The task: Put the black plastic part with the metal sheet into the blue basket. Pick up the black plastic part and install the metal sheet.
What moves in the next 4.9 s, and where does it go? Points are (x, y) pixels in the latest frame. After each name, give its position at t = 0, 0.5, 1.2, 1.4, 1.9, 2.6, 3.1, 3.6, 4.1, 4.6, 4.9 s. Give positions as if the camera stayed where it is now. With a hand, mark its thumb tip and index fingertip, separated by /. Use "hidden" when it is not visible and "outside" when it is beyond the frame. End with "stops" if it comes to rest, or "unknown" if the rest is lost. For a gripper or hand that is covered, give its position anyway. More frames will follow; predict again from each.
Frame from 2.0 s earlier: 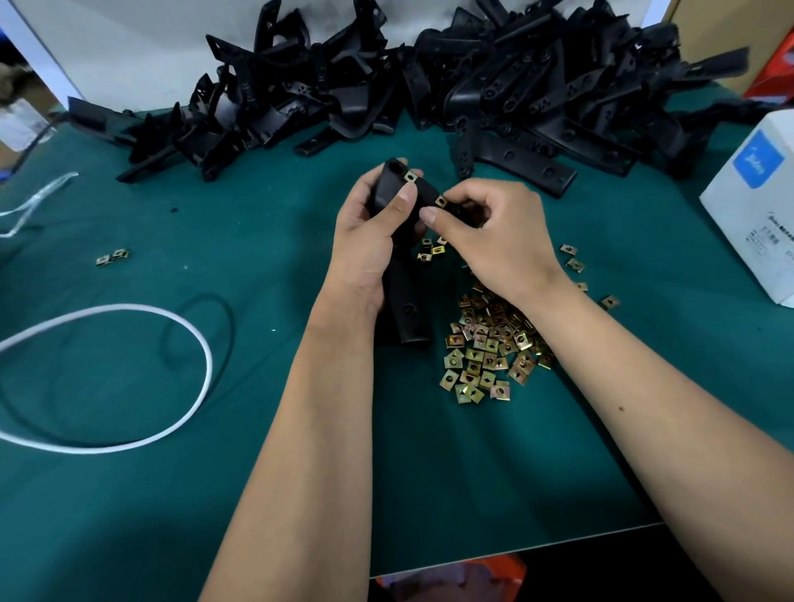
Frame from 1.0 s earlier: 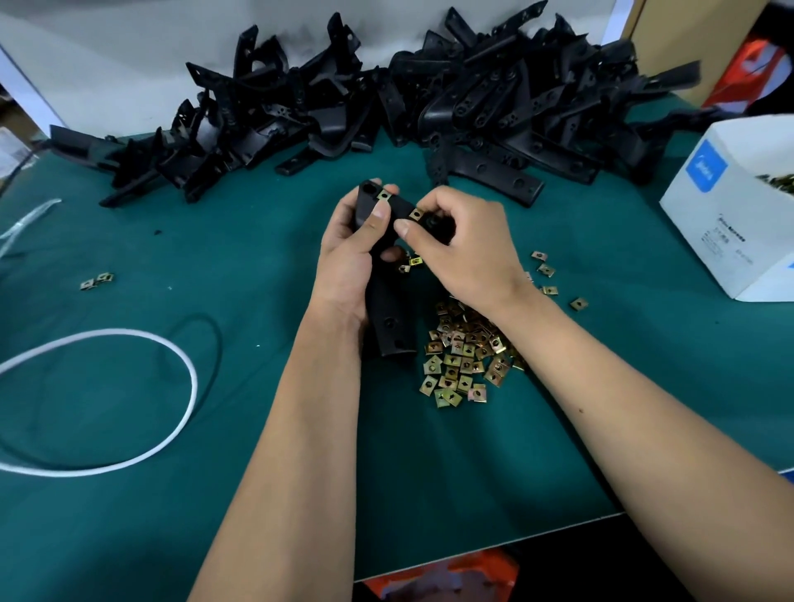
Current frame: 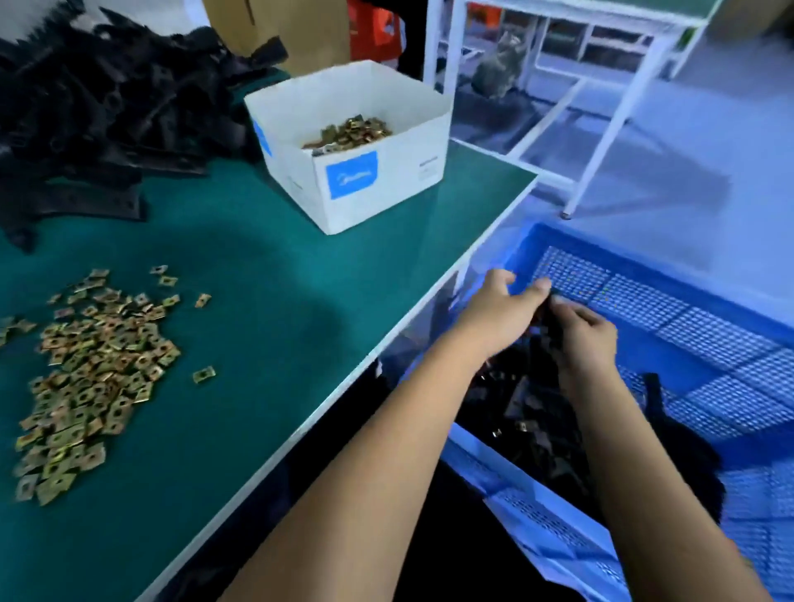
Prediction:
black plastic bracket: (541, 333) (531, 395) hidden hidden hidden hidden hidden hidden hidden hidden hidden
black plastic bracket: (56, 199) (56, 199) (56, 199) (56, 199) outside outside outside outside outside stops
left hand: (551, 281)/(518, 282) (531, 326)/(522, 331) (41, 224)/(67, 231) outside outside outside outside outside outside outside outside
right hand: (549, 299)/(544, 303) (564, 379)/(562, 375) (152, 207)/(150, 174) outside outside outside outside outside outside outside outside

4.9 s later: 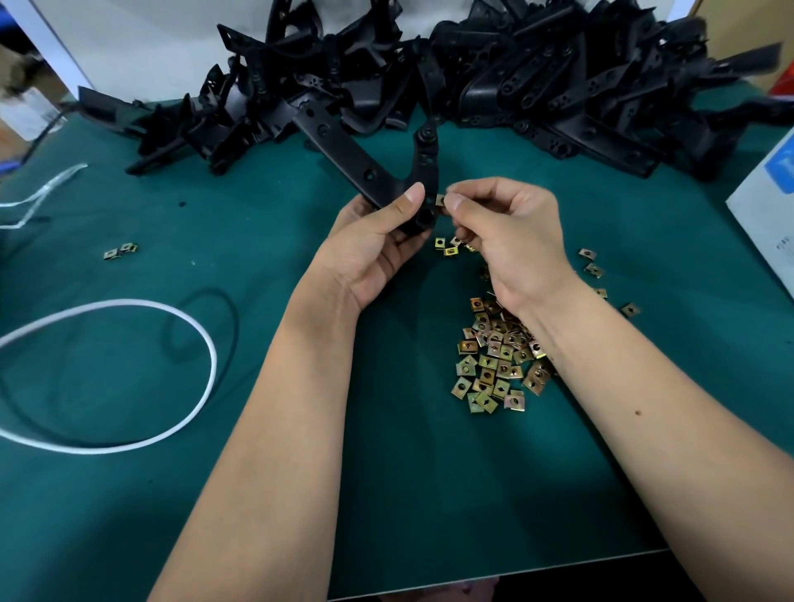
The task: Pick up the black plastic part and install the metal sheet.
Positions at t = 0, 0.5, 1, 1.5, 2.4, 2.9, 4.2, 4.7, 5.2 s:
black plastic bracket: (382, 186) (393, 189) (399, 193) (359, 182) (353, 193) (384, 199) (383, 200) (384, 201) (400, 205)
brass metal clip: (440, 200) (445, 208) (450, 218) (418, 189) (405, 213) (433, 228) (432, 231) (431, 229) (444, 238)
brass metal clip: (440, 243) (440, 243) (440, 243) (440, 243) (439, 240) (460, 182) (451, 192) stops
left hand: (423, 194)/(415, 190) (429, 199)/(422, 193) (446, 210)/(435, 199) (414, 189)/(399, 180) (395, 188)/(381, 182) (428, 200)/(418, 189) (431, 203)/(418, 194) (430, 200)/(419, 195) (446, 211)/(432, 208)
right hand: (448, 204)/(448, 198) (450, 212)/(457, 204) (455, 219)/(488, 192) (475, 190)/(473, 189) (437, 246)/(435, 234) (453, 197)/(455, 180) (453, 202)/(451, 192) (449, 205)/(448, 191) (453, 209)/(459, 180)

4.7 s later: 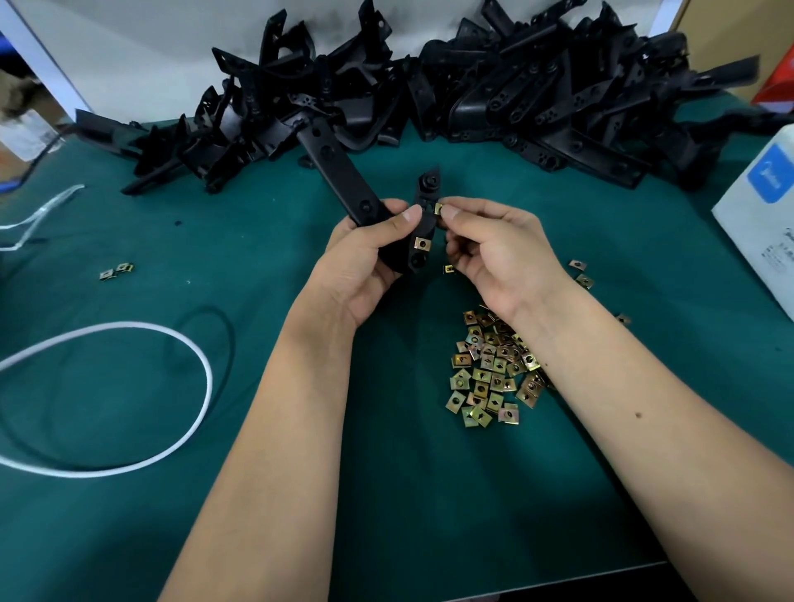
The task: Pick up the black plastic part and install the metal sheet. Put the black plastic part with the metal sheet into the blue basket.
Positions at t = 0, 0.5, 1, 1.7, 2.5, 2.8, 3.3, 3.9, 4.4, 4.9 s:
black plastic bracket: (376, 217) (392, 221) (388, 217) (723, 149) outside hidden hidden hidden hidden hidden
bunch of black plastic parts: (273, 102) (273, 102) (273, 102) (273, 102) (273, 102) (273, 102) (273, 102) (273, 102) (258, 108) (281, 115)
brass metal clip: (422, 245) (435, 254) (437, 249) hidden hidden hidden hidden hidden hidden hidden
left hand: (421, 217)/(409, 211) (436, 227)/(422, 225) (433, 227)/(414, 213) (754, 171)/(787, 164) outside outside (646, 185)/(661, 191) (305, 191)/(318, 202) (201, 94)/(170, 96) (266, 112)/(251, 120)
right hand: (439, 220)/(438, 208) (443, 225)/(448, 196) (466, 203)/(461, 188) outside outside outside (655, 260)/(643, 242) (303, 193)/(309, 111) (241, 105)/(241, 32) (265, 103)/(296, 101)

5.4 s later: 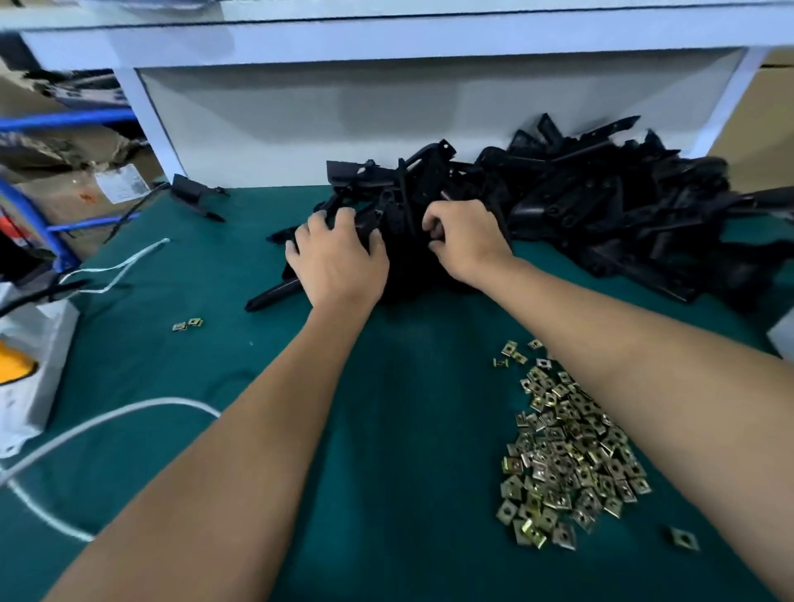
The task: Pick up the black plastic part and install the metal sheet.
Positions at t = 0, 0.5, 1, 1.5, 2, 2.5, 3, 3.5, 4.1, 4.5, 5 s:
black plastic bracket: hidden hidden (387, 262) (400, 226) (353, 267) (473, 279) (386, 305) (406, 302) (407, 305) (405, 302) (400, 301)
bunch of black plastic parts: (391, 223) (388, 237) (380, 246) stops
brass metal clip: hidden hidden hidden hidden hidden (515, 358) (510, 352) (511, 347) (486, 327) (481, 336) (471, 337)
left hand: (373, 235)/(350, 222) (394, 307)/(385, 286) (404, 290)/(382, 280) (398, 277)/(383, 266) (369, 286)/(370, 278) (473, 315)/(463, 299) (416, 292)/(430, 289) (443, 303)/(451, 305) (473, 328)/(467, 315) (470, 326)/(466, 327) (467, 326)/(459, 325)
right hand: (427, 246)/(426, 233) (404, 293)/(414, 281) (424, 257)/(425, 259) (429, 227)/(418, 238) (485, 253)/(471, 261) (511, 303)/(510, 306) (514, 334)/(517, 335) (499, 351)/(508, 340) (491, 331)/(485, 318) (483, 339)/(480, 331) (530, 311)/(526, 305)

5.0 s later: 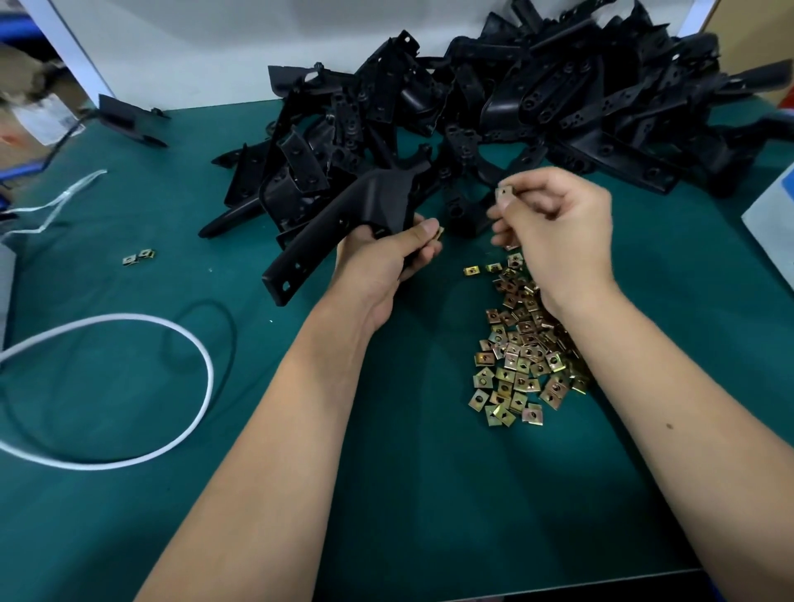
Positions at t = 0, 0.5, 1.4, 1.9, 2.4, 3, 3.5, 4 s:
black plastic bracket: (362, 205) (375, 202) (378, 215) (378, 212) (381, 212) (386, 208) (329, 212) (333, 216)
brass metal clip: (438, 233) (443, 269) (443, 269) (443, 269) (443, 269) (443, 269) (434, 276) (405, 239)
brass metal clip: (504, 194) (461, 207) (450, 209) (447, 208) (450, 207) (448, 209) (378, 193) (388, 194)
left hand: (435, 227)/(426, 226) (417, 190)/(440, 205) (418, 189)/(436, 205) (425, 189)/(441, 211) (429, 192)/(442, 216) (441, 199)/(449, 214) (359, 183)/(378, 198) (365, 178)/(395, 205)
right hand: (500, 203)/(495, 197) (469, 218)/(460, 211) (458, 215)/(456, 201) (451, 221)/(451, 210) (455, 214)/(468, 198) (455, 210)/(476, 198) (428, 270)/(438, 262) (414, 243)/(405, 230)

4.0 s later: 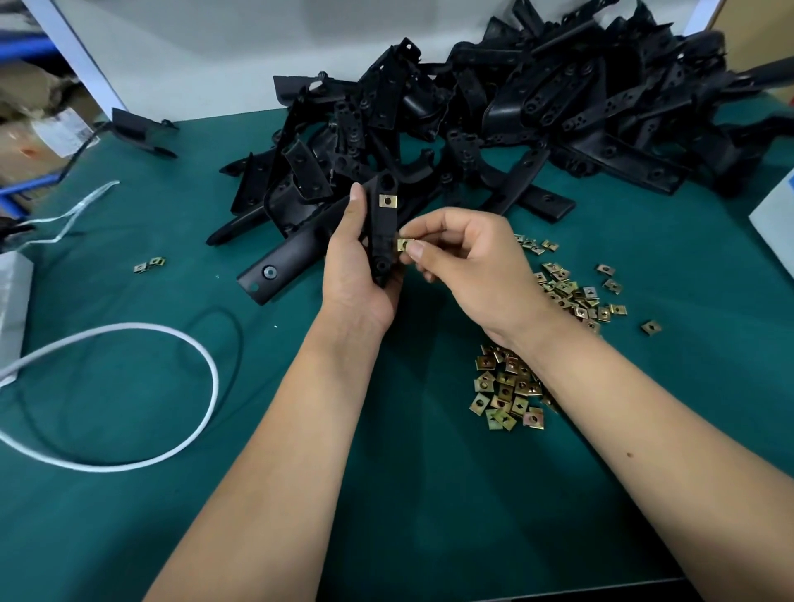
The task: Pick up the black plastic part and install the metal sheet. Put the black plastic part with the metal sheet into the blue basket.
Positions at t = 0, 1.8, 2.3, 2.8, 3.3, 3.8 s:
black plastic bracket: (335, 223) (423, 213) outside outside outside hidden
left hand: (366, 186)/(395, 211) (438, 207)/(435, 208) outside outside outside outside
right hand: (415, 249)/(405, 236) (454, 204)/(464, 205) unknown

